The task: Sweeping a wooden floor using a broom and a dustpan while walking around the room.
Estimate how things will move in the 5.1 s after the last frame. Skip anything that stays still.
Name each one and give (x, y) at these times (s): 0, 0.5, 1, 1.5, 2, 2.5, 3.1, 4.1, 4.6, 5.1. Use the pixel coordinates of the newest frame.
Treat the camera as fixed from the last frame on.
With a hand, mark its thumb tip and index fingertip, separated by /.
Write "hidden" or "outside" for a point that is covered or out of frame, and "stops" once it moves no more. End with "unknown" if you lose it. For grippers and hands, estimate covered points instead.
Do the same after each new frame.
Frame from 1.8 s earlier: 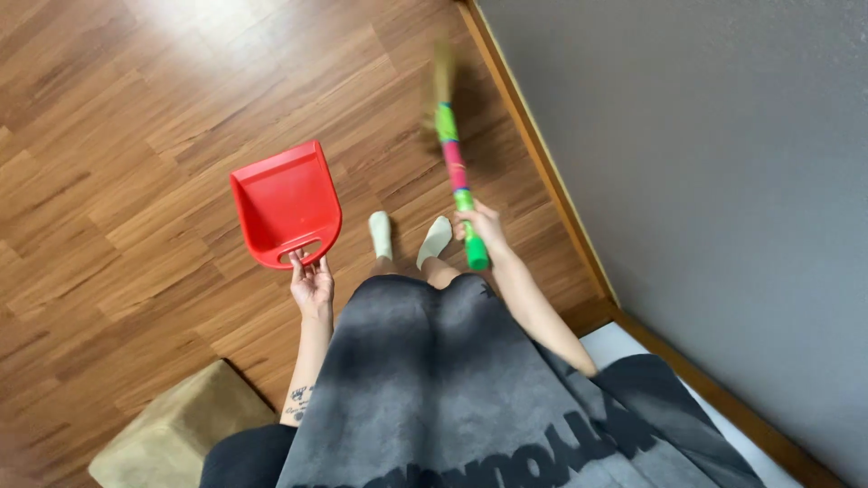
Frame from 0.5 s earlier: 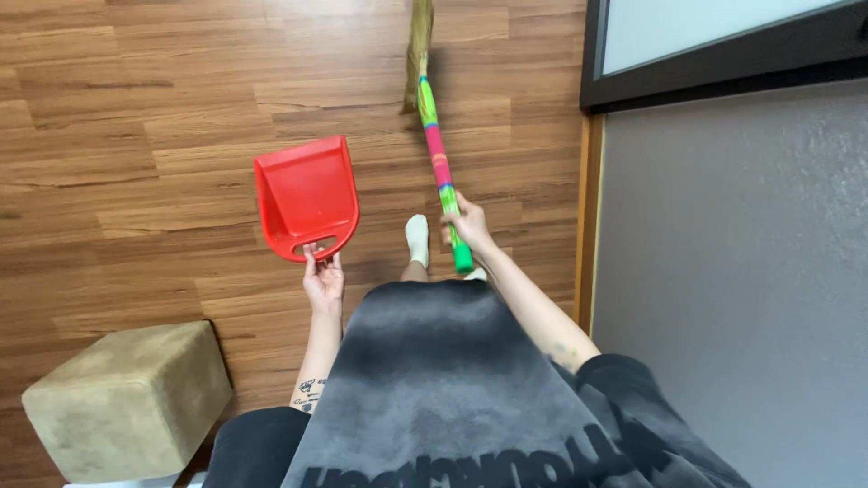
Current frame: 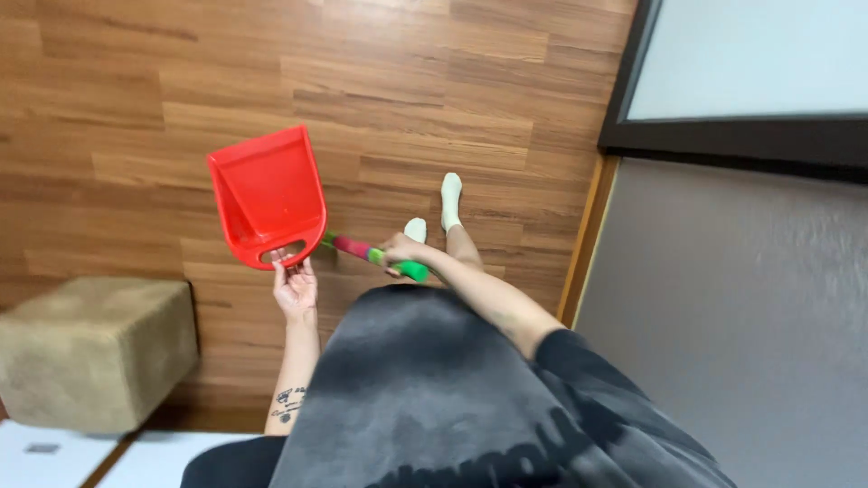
red plastic dustpan: (270, 198) (299, 202) (276, 141) (160, 147) (207, 136) (201, 96) (108, 110) (89, 41) outside outside
grass broom with green and pink handle: (347, 245) (457, 116) (406, 90) (236, 149) (369, 60) (383, 55) (231, 138) outside outside outside
left hand: (272, 260)/(271, 249) (313, 256)/(312, 248) (286, 206)/(285, 196) (167, 214)/(169, 201) (196, 190)/(200, 181) (188, 159)/(194, 150) (112, 186)/(116, 175) (97, 123)/(102, 110) outside outside
right hand: (382, 271)/(376, 267) (504, 153)/(504, 133) (457, 152)/(458, 127) (268, 182)/(265, 162) (400, 117)/(409, 107) (399, 142)/(410, 126) (260, 174)/(261, 162) (280, 56)/(292, 47) (145, 37)/(157, 33) (347, 39)/(356, 38)

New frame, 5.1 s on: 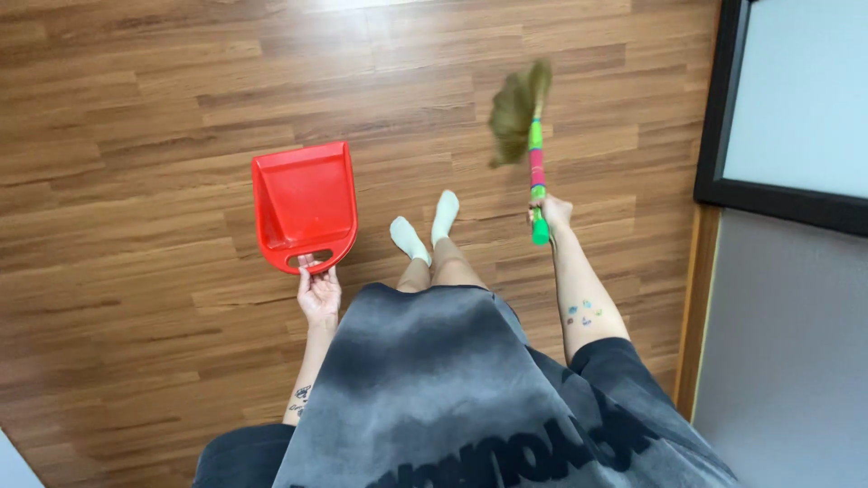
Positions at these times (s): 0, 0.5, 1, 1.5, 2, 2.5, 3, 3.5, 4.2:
red plastic dustpan: (305, 206) (277, 170) (228, 147) (293, 82) outside outside outside outside outside
grass broom with green and pink handle: (537, 157) (406, 189) (312, 185) (518, 96) (509, 43) outside outside outside outside
left hand: (298, 265)/(298, 253) (275, 249)/(275, 233) (236, 233)/(235, 218) (282, 151)/(283, 140) (260, 69)/(264, 60) outside outside outside outside
right hand: (527, 202)/(530, 196) (443, 255)/(441, 234) (327, 222)/(329, 205) (522, 151)/(523, 153) (505, 120)/(508, 122) (280, 13)/(304, 5) (482, 41)/(489, 46) outside outside/(545, 8)

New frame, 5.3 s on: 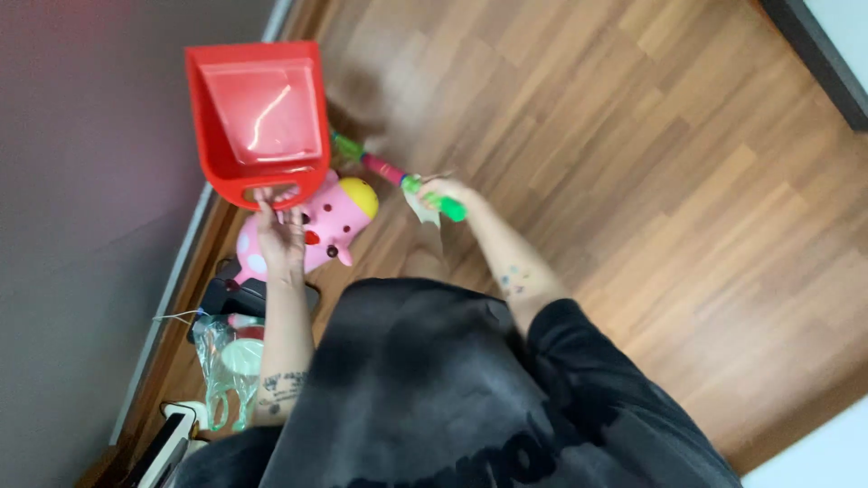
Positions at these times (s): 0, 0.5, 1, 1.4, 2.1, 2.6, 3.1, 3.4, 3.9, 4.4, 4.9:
red plastic dustpan: (260, 122) (343, 93) (347, 47) (294, 46) outside outside outside outside outside outside outside
grass broom with green and pink handle: (374, 164) (591, 155) (503, 104) (409, 59) (654, 67) outside outside (668, 12) outside (714, 27) (755, 150)
left hand: (255, 197)/(259, 188) (324, 155)/(327, 149) (328, 127)/(330, 118) (291, 123)/(295, 116) outside outside outside outside outside outside outside
right hand: (414, 197)/(414, 190) (584, 206)/(587, 201) (509, 192)/(515, 177) (419, 104)/(419, 104) (618, 100)/(620, 108) outside outside (635, 61)/(632, 69) (656, 59)/(653, 65) (677, 67)/(671, 73) (696, 161)/(693, 166)

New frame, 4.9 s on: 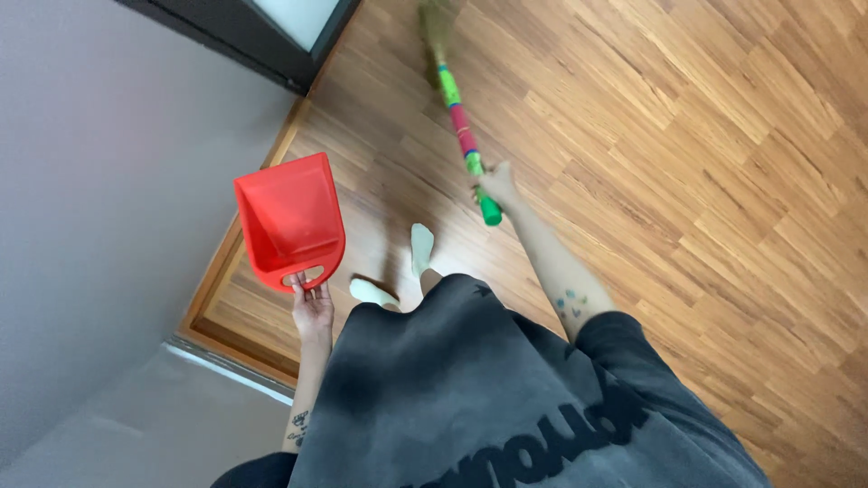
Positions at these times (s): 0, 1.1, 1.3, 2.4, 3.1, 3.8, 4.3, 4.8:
red plastic dustpan: (292, 221) (339, 127) (345, 116) (450, 233) (519, 254) (605, 204) (648, 173) (732, 204)
grass broom with green and pink handle: (458, 117) (458, 19) outside (532, 159) (588, 87) (592, 26) outside (754, 131)
left hand: (291, 282)/(291, 271) (331, 180)/(333, 174) (337, 170)/(339, 163) (487, 266)/(485, 258) (563, 280)/(555, 277) (666, 209)/(655, 206) (715, 169)/(702, 172) (805, 194)/(787, 197)
right hand: (466, 183)/(471, 176) (496, 82)/(492, 82) (458, 46)/(457, 52) (575, 162)/(572, 156) (677, 91)/(649, 71) outside/(635, 3) outside (808, 93)/(760, 96)

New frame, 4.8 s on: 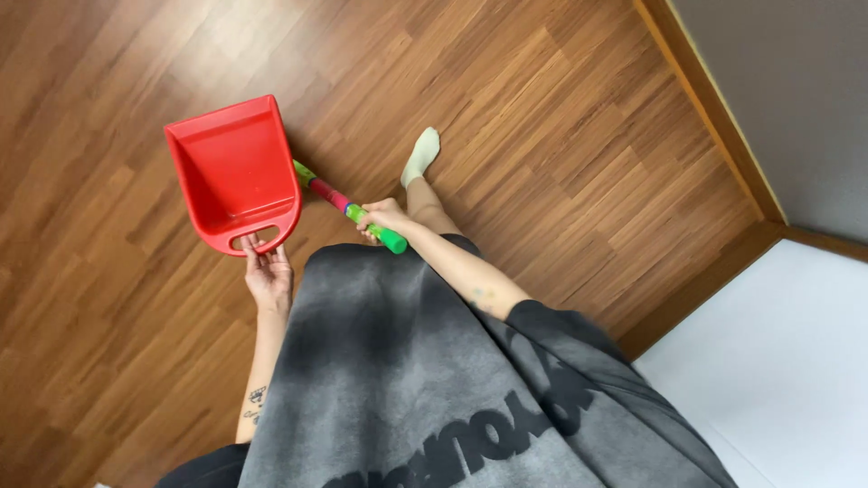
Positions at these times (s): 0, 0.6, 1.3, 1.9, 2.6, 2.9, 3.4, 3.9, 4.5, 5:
red plastic dustpan: (236, 174) (256, 221) (347, 260) (354, 253) (388, 126) (421, 113) (456, 186) (423, 172) (415, 73) (422, 21)
grass broom with green and pink handle: (323, 190) (490, 104) (425, 240) (509, 127) (554, 134) (546, 215) (478, 346) (413, 335) (494, 144) (542, 115)
left hand: (243, 245)/(242, 233) (276, 282)/(272, 272) (382, 309)/(376, 303) (376, 306)/(371, 297) (373, 186)/(375, 178) (370, 146)/(375, 140) (404, 179)/(411, 179) (364, 161)/(372, 160) outside (357, 24)/(365, 24)
right hand: (355, 227)/(359, 205) (502, 152)/(513, 133) (476, 262)/(466, 245) (547, 161)/(541, 140) (558, 221)/(572, 194) (513, 266)/(512, 266) (454, 344)/(449, 346) (395, 314)/(390, 321) (442, 146)/(445, 153) (477, 154)/(485, 155)

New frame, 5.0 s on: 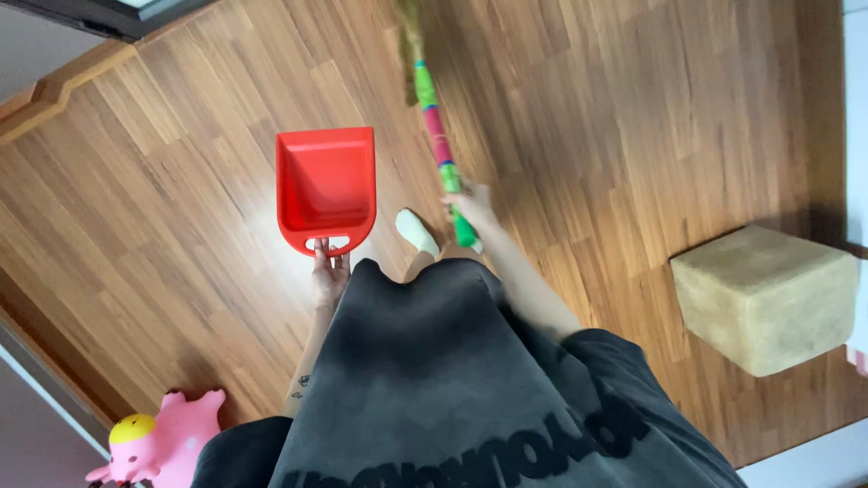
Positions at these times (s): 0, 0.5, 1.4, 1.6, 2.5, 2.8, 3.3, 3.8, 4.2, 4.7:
red plastic dustpan: (327, 188) (348, 183) (372, 166) (363, 184) (344, 218) (345, 219) (342, 208) (360, 189) (361, 179) (369, 174)
grass broom with green and pink handle: (433, 121) outside outside outside (289, 44) (354, 108) (372, 62) (413, 100) (423, 98) (437, 92)
left hand: (316, 245)/(317, 235) (343, 229)/(343, 222) (376, 212)/(374, 207) (372, 227)/(370, 222) (359, 259)/(357, 253) (357, 257)/(354, 251) (346, 251)/(346, 245) (360, 230)/(359, 224) (358, 219)/(357, 214) (367, 214)/(366, 209)
right hand: (441, 199)/(446, 188) (533, 43)/(541, 39) (454, 66)/(446, 43) (402, 67)/(391, 28) (346, 87)/(335, 59) (408, 143)/(400, 119) (415, 134)/(424, 124) (421, 142)/(437, 156) (426, 126)/(439, 133) (438, 110)/(443, 91)

